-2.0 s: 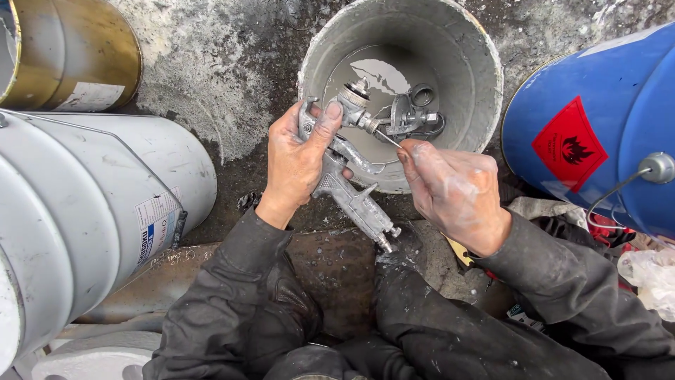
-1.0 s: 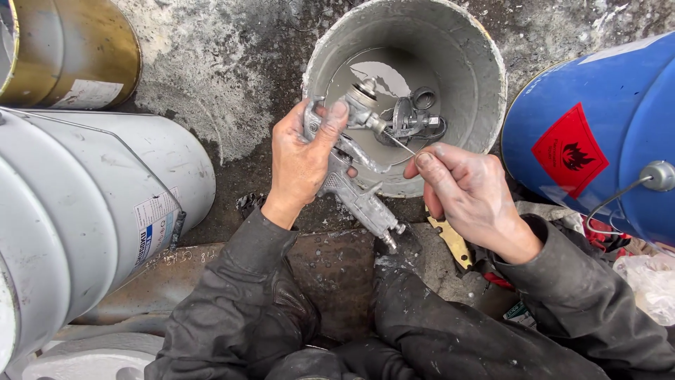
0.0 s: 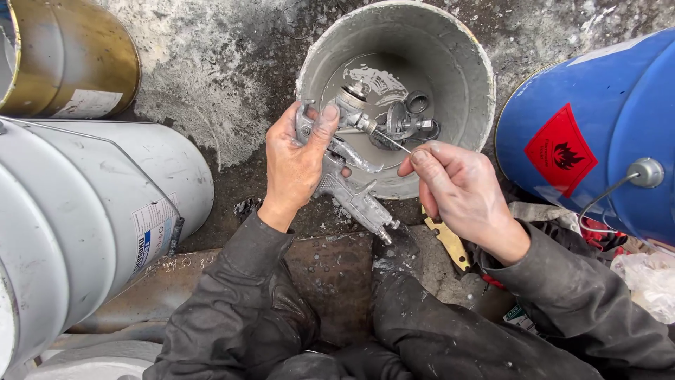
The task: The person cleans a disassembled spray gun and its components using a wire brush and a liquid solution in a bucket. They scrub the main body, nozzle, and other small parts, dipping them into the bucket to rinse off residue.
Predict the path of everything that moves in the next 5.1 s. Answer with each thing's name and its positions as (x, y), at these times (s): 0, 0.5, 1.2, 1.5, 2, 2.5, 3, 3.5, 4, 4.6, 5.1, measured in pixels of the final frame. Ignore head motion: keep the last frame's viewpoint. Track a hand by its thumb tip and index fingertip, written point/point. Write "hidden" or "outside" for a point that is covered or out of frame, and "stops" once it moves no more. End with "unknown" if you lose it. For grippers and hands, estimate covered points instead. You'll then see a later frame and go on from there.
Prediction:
silver spray gun body: (333, 167) (333, 173) (337, 171) (345, 168) (346, 160) (346, 162) (313, 154) (347, 156) (299, 116) (285, 158) (266, 165)
small wire brush: (392, 141) (385, 141) (390, 139) (400, 139) (397, 134) (403, 141) (399, 128) (402, 125) (438, 110) (412, 83) (393, 86)
left hand: (329, 102)/(323, 123) (333, 106)/(328, 126) (340, 112)/(336, 130) (343, 110)/(342, 128) (345, 110)/(334, 130) (349, 114)/(329, 125) (288, 74)/(298, 94) (341, 102)/(333, 113) (268, 55)/(286, 70) (250, 87)/(283, 85) (238, 100)/(271, 120)
right hand: (420, 152)/(405, 173) (406, 150)/(399, 157) (411, 149)/(402, 160) (415, 146)/(405, 158) (417, 146)/(406, 157) (423, 148)/(410, 164) (446, 147)/(435, 155) (426, 130)/(411, 162) (465, 137)/(447, 153) (432, 117)/(424, 110) (366, 84)/(374, 88)

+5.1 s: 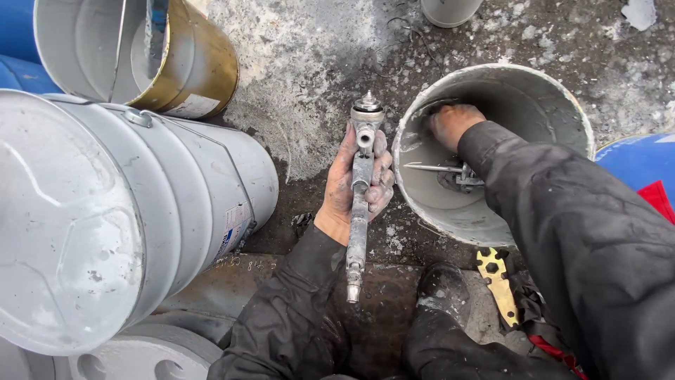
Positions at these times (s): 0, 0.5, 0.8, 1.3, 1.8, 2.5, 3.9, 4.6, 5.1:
silver spray gun body: (362, 182) (397, 174) (433, 190) (443, 196) (435, 194) (441, 188) (448, 188) (447, 156) (431, 146)
small wire brush: (495, 133) (476, 132) (504, 157) (499, 176) (495, 172) (498, 167) (495, 181) (521, 174) (505, 198)
left hand: (350, 123)/(376, 144) (374, 118)/(397, 128) (428, 133)/(440, 143) (450, 144)/(436, 153) (440, 137)/(432, 147) (445, 140)/(432, 150) (449, 160)/(424, 158) (440, 160)/(437, 113) (423, 148)/(431, 136)
right hand: (437, 123)/(443, 128) (512, 148)/(513, 147) (546, 174)/(544, 173) (518, 191)/(509, 193) (517, 192)/(507, 201) (521, 183)/(518, 183) (510, 197)/(503, 199) (485, 204)/(510, 214) (482, 212)/(491, 227)

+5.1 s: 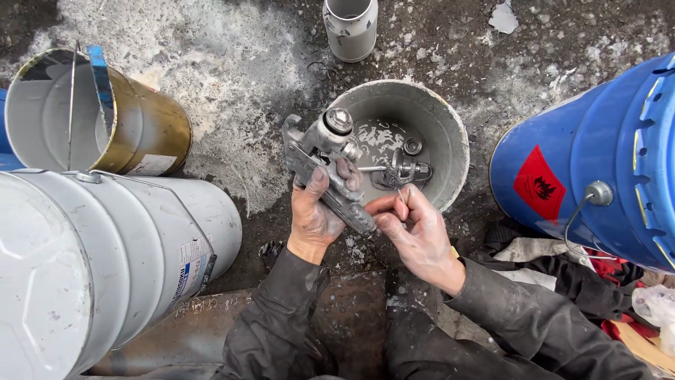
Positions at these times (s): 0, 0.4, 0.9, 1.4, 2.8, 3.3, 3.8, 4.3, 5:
silver spray gun body: (329, 167) (348, 198) (349, 201) (347, 200) (343, 198) (329, 202) (343, 198) (336, 176) (368, 169)
small wire brush: (402, 196) (424, 165) (403, 166) (389, 169) (422, 160) (417, 171) (401, 173) (487, 139) (491, 170)
left hand: (323, 170)/(328, 159) (343, 196)/(347, 187) (346, 196)/(354, 181) (343, 196)/(353, 181) (332, 202)/(345, 186) (307, 202)/(367, 174) (322, 188)/(378, 181) (349, 175)/(317, 153) (359, 163)/(338, 158)
right hand: (383, 212)/(400, 223) (442, 187)/(431, 183) (420, 186)/(412, 175) (406, 184)/(403, 180) (431, 178)/(428, 176) (430, 186)/(426, 184) (417, 188)/(418, 179) (477, 162)/(482, 148) (496, 188)/(494, 184)

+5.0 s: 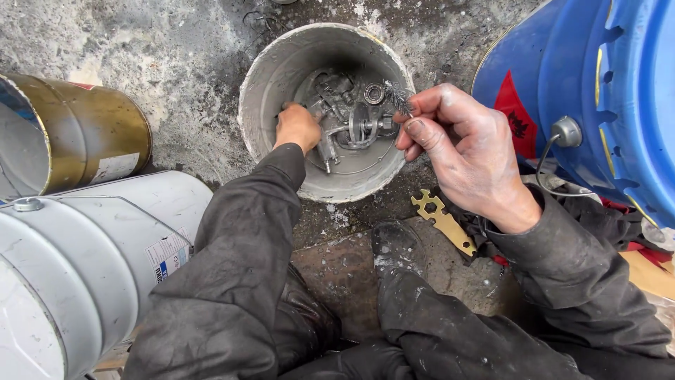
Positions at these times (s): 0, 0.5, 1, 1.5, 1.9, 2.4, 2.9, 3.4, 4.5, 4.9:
silver spray gun body: (328, 118) (330, 110) (335, 97) (343, 85) (317, 152) (331, 139) (336, 107) (347, 88) (341, 97) (344, 101)
small wire brush: (400, 101) (433, 90) (443, 83) (437, 97) (451, 153) (449, 234) (461, 239) (464, 242) (470, 232) (465, 229)
left hand: (315, 114)/(294, 115) (327, 117)/(301, 112) (331, 112)/(301, 92) (340, 117)/(337, 114) (328, 127)/(321, 120) (340, 86)/(335, 84) (326, 109)/(314, 94) (327, 98)/(317, 70) (328, 112)/(307, 72) (349, 99)/(325, 103)
right hand: (411, 122)/(406, 118) (442, 108)/(439, 106) (451, 105)/(449, 101) (447, 122)/(444, 118) (457, 179)/(452, 171) (460, 254)/(458, 244) (466, 264)/(462, 253) (470, 264)/(465, 255) (476, 256)/(469, 249) (474, 252)/(466, 246)

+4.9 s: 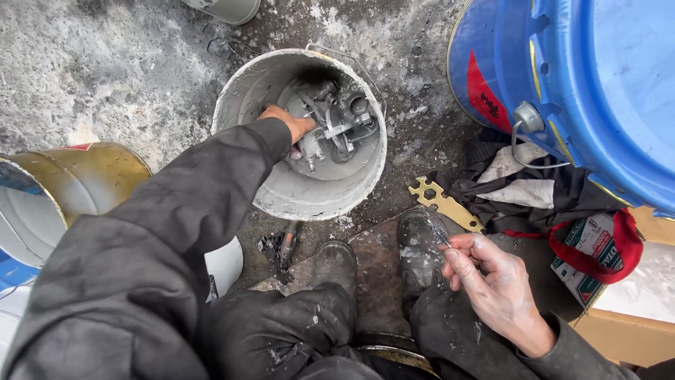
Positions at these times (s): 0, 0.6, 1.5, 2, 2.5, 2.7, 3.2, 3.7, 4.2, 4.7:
silver spray gun body: (309, 125) (248, 151) (217, 151) (212, 162) (230, 158) (259, 154) (301, 129) (283, 117) (329, 127) (325, 112)
small wire brush: (440, 234) (427, 248) (412, 259) (397, 264) (466, 229) (453, 232) (453, 234) (461, 230) (472, 237) (486, 234)
left hand: (314, 121)/(293, 129) (240, 173)/(223, 160) (244, 185)/(206, 159) (206, 166)/(238, 152) (244, 168)/(245, 141) (268, 166)/(266, 148) (292, 126)/(282, 121) (327, 130)/(332, 112) (318, 107)/(321, 95) (303, 112)/(300, 89)
right hand: (452, 257)/(444, 251) (440, 272)/(433, 267) (427, 286)/(422, 280) (415, 282)/(407, 286) (471, 253)/(471, 243) (464, 256)/(460, 247) (465, 254)/(458, 249) (473, 250)/(466, 247) (482, 259)/(476, 254) (493, 261)/(489, 252)

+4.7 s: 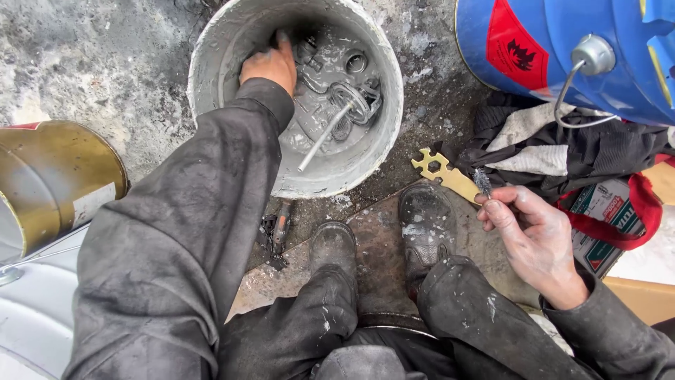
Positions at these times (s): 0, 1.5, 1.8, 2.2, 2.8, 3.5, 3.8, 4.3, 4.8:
silver spray gun body: (306, 65) (289, 72) stops
small wire brush: (483, 185) (491, 176) (453, 177) (340, 218) hidden hidden (350, 200) (347, 203) (350, 187)
metal cup lid with siphon tube: (350, 103) (360, 78) (286, 98) (262, 167) (272, 165) (278, 171) (281, 169) (280, 170) (281, 160)
left hand: (282, 64)/(278, 37) (360, 87)/(347, 55) (301, 117)/(278, 35) (277, 183)/(275, 142) (296, 181)/(314, 148) (317, 176)/(324, 166) (313, 174)/(322, 156) (318, 173)/(325, 159) (318, 172)/(329, 162)
right hand: (491, 211)/(486, 203) (496, 204)/(492, 196) (482, 200)/(468, 181) (384, 221)/(381, 226) (341, 189)/(332, 190) (342, 197)/(353, 211) (363, 208)/(364, 199) (373, 213)/(367, 214) (365, 201)/(365, 205)

